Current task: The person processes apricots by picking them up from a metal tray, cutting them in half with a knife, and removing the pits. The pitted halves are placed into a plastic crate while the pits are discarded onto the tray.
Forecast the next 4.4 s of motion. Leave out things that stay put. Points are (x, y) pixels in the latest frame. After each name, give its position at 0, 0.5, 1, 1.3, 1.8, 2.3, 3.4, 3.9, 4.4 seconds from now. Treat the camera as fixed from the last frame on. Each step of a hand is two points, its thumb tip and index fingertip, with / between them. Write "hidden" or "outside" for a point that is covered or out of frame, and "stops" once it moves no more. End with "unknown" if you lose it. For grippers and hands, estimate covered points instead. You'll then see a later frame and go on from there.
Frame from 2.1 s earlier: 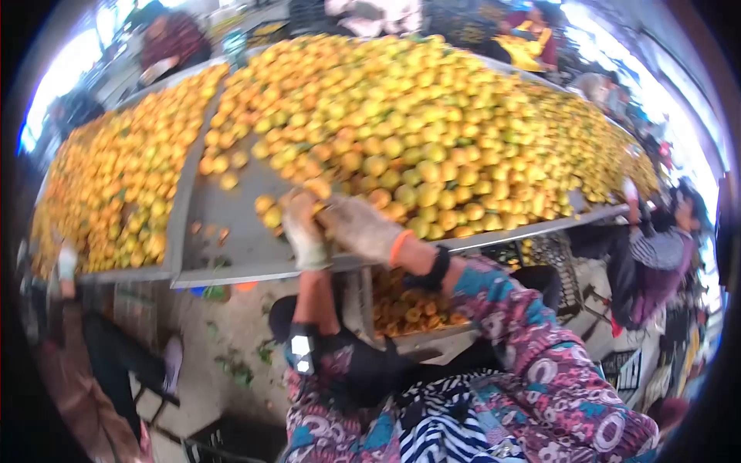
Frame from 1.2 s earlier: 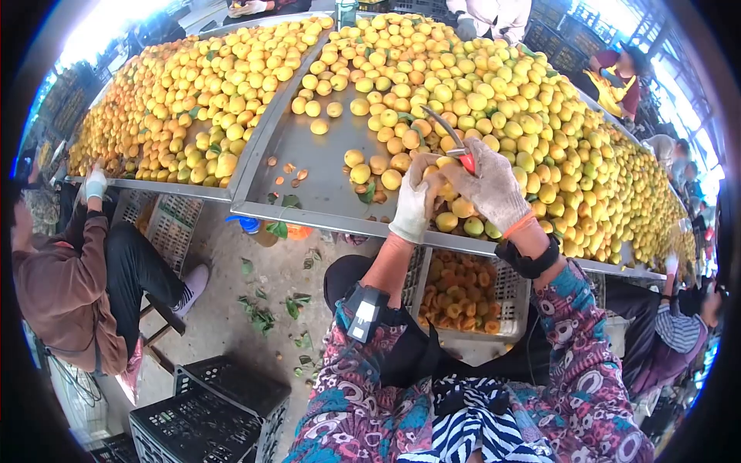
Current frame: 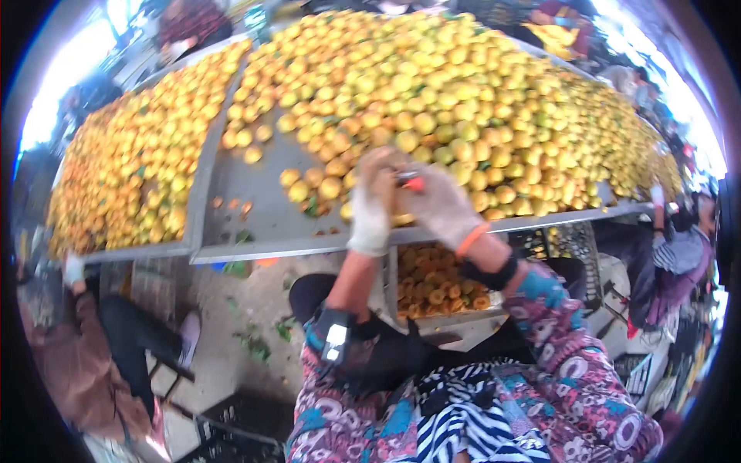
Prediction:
curved knife with red handle: (405, 177) (356, 184) (402, 137) (393, 143) (467, 81) (442, 93) (443, 89) (526, 140) (456, 200)
yellow-orange apricot: (391, 179) (390, 178) (389, 176) (388, 175) (402, 175) (391, 173) (377, 170) hidden hidden
left hand: (390, 174)/(388, 156) (351, 176)/(356, 167) (377, 189)/(366, 169) (388, 181)/(392, 161) (405, 184)/(401, 157) (402, 175)/(390, 161) (386, 166)/(384, 163) (314, 165)/(302, 163) (304, 173)/(295, 172)
right hand: (396, 193)/(394, 174) (361, 201)/(366, 188) (394, 154)/(399, 152) (385, 156)/(391, 160) (443, 69)/(432, 88) (417, 88)/(418, 84) (433, 75)/(427, 100) (516, 138)/(503, 154) (459, 203)/(453, 218)

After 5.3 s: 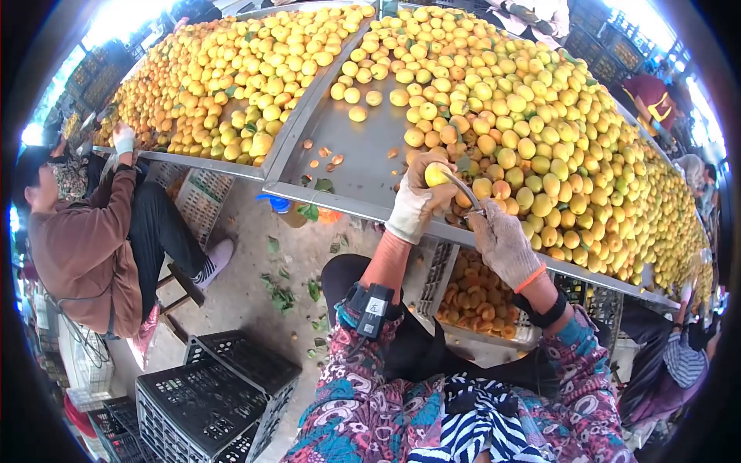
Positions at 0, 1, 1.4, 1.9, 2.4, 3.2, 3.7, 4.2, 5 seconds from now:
curved knife with red handle: (477, 207) (487, 197) (491, 205) (463, 181) (451, 186) (514, 185) (567, 240) (570, 185) (547, 158)
yellow apricot: (437, 175) (450, 177) (451, 183) (446, 168) (447, 172) (492, 191) (530, 243) (509, 209) (484, 204)
left hand: (452, 188)/(445, 159) (455, 194)/(454, 161) (456, 198)/(455, 169) (439, 162)/(447, 161) (435, 165)/(444, 166) (484, 192)/(486, 188) (536, 248)/(541, 234) (504, 207)/(516, 201) (476, 202)/(477, 191)
right hand: (473, 221)/(478, 216) (483, 209)/(489, 201) (486, 216)/(489, 213) (459, 198)/(464, 171) (447, 194)/(445, 180) (493, 196)/(497, 192) (562, 237)/(552, 245) (557, 185)/(545, 189) (525, 156)/(522, 142)

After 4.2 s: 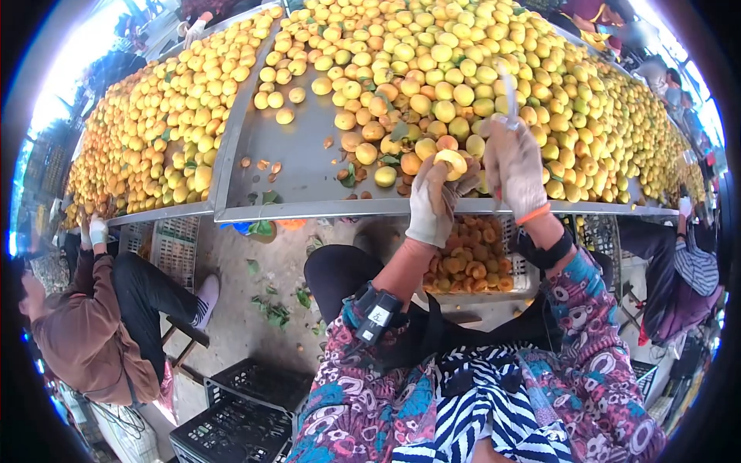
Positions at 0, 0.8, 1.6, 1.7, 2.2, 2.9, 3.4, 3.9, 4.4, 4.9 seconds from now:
curved knife with red handle: (512, 119) (470, 97) (450, 89) (449, 92) (422, 91) (400, 87) (561, 125) (506, 168) (439, 156) (399, 164)
yellow apricot: (450, 164) (426, 167) (399, 157) (396, 158) (386, 158) (343, 141) hidden hidden hidden hidden
yellow apricot: (366, 153) (366, 153) (366, 153) (366, 153) (366, 153) (366, 153) (366, 153) (374, 146) (366, 141) (334, 156)
left hand: (444, 165)/(458, 154) (417, 168)/(417, 155) (382, 150)/(396, 161) (375, 149)/(390, 156) (361, 145)/(381, 156) (325, 139)/(330, 134) (426, 159)/(416, 148) (384, 151)/(365, 136) (379, 160)/(365, 122) (335, 165)/(341, 131)
right hand: (495, 123)/(483, 132) (443, 103)/(437, 90) (438, 80)/(426, 95) (436, 82)/(425, 97) (407, 84)/(400, 102) (389, 90)/(391, 102) (544, 129)/(537, 140) (507, 173)/(496, 182) (436, 173)/(438, 165) (397, 181)/(403, 170)

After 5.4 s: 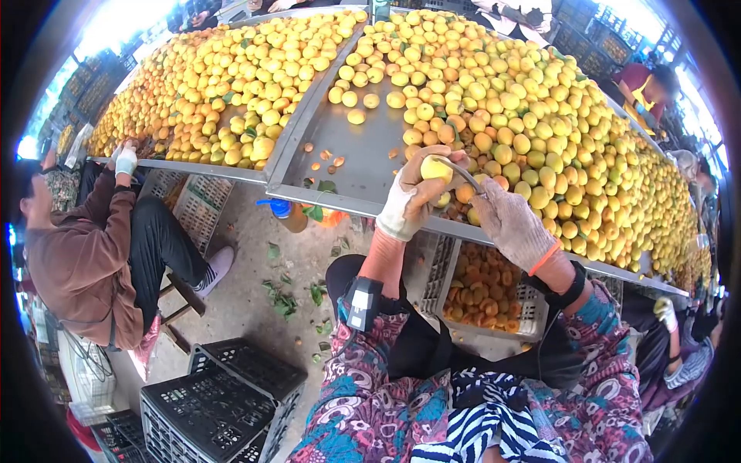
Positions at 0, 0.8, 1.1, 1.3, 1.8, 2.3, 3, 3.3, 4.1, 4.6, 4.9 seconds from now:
curved knife with red handle: (479, 190) (462, 173) (471, 166) (460, 162) (456, 174) (452, 169) (447, 164) (449, 174) (511, 203) (571, 271) (602, 163)
yellow apricot: (437, 169) (445, 158) (449, 153) (452, 156) (448, 164) (439, 161) (441, 159) (444, 164) (508, 195) (541, 246) (505, 202)
left hand: (441, 181)/(448, 151) (431, 150)/(458, 146) (440, 149)/(455, 137) (433, 150)/(461, 146) (447, 159)/(454, 154) (441, 158)/(438, 150) (437, 154)/(443, 150) (442, 165)/(441, 158) (503, 203)/(508, 194) (542, 239)/(555, 240) (492, 182)/(514, 183)
right hand: (477, 203)/(483, 197) (462, 186)/(465, 173) (468, 181)/(469, 168) (457, 179)/(461, 166) (454, 186)/(463, 179) (448, 183)/(453, 176) (443, 181)/(436, 174) (444, 189)/(446, 183) (507, 218)/(503, 222) (570, 271)/(557, 275) (592, 163)/(575, 171)

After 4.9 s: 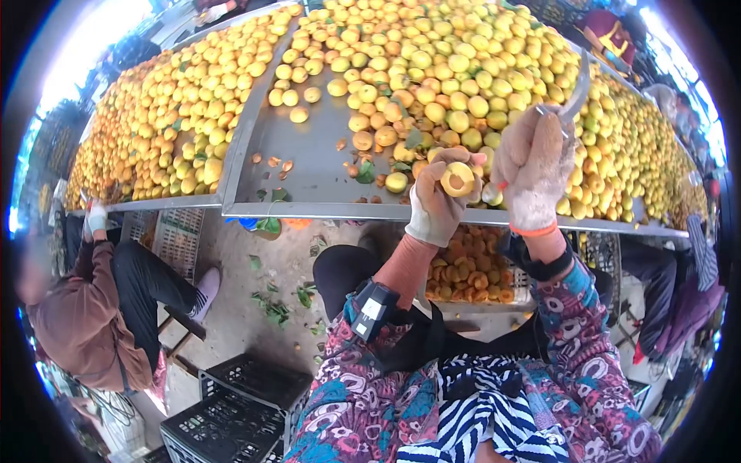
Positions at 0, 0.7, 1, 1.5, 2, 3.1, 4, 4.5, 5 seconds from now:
curved knife with red handle: (564, 116) (438, 80) (424, 76) (430, 71) (409, 71) (403, 133) (504, 166) (507, 209) (479, 184)
yellow apricot: (457, 179) (404, 153) (397, 155) (385, 153) hidden hidden hidden hidden hidden
orange apricot: (362, 140) (362, 140) (362, 140) (362, 140) (362, 140) (362, 140) (362, 140) (364, 139) (408, 144)
left hand: (437, 160)/(464, 156) (426, 158)/(407, 143) (381, 149)/(402, 151) (370, 149)/(383, 151) (361, 137)/(380, 127) (369, 137)/(394, 130) (445, 171)/(440, 162) (372, 144)/(357, 131) (415, 160)/(402, 122)
right hand: (551, 118)/(530, 131) (411, 95)/(415, 81) (401, 101)/(401, 88) (423, 73)/(412, 87) (400, 68)/(394, 83) (399, 153)/(400, 142) (505, 170)/(502, 179) (509, 213)/(504, 222) (479, 195)/(476, 197)

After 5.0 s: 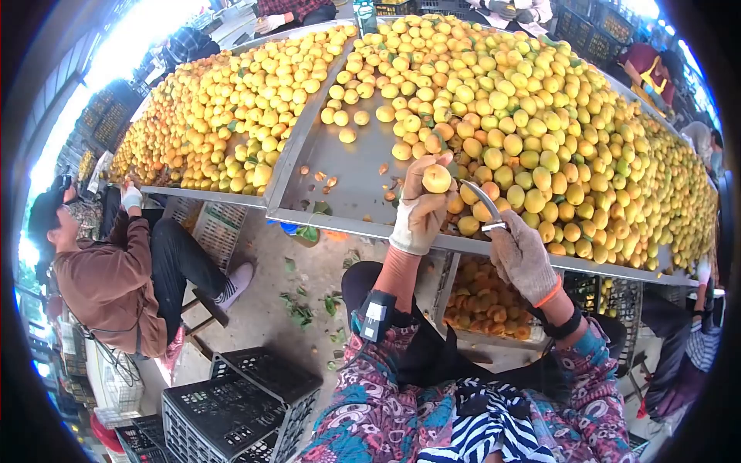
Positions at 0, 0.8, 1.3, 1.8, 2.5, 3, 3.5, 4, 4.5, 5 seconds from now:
curved knife with red handle: (497, 221) (440, 211) (447, 200) (448, 197) (452, 195) (438, 187) (429, 189) (422, 189) (421, 188) (466, 224)
orange apricot: (437, 178) (391, 192) (403, 183) (405, 182) (418, 179) (416, 173) (416, 173) (403, 177) (406, 175) (450, 200)
left hand: (441, 193)/(433, 158) (395, 200)/(400, 171) (400, 187)/(406, 165) (409, 190)/(412, 165) (414, 178)/(424, 165) (405, 166)/(424, 171) (408, 169)/(415, 172) (394, 168)/(406, 179) (399, 176)/(414, 175) (444, 209)/(450, 201)
right hand: (494, 232)/(492, 233) (437, 224)/(441, 213) (445, 214)/(450, 209) (447, 213)/(456, 207) (448, 208)/(454, 199) (437, 201)/(441, 175) (427, 203)/(438, 196) (422, 203)/(429, 196) (417, 201)/(420, 198) (458, 235)/(463, 227)

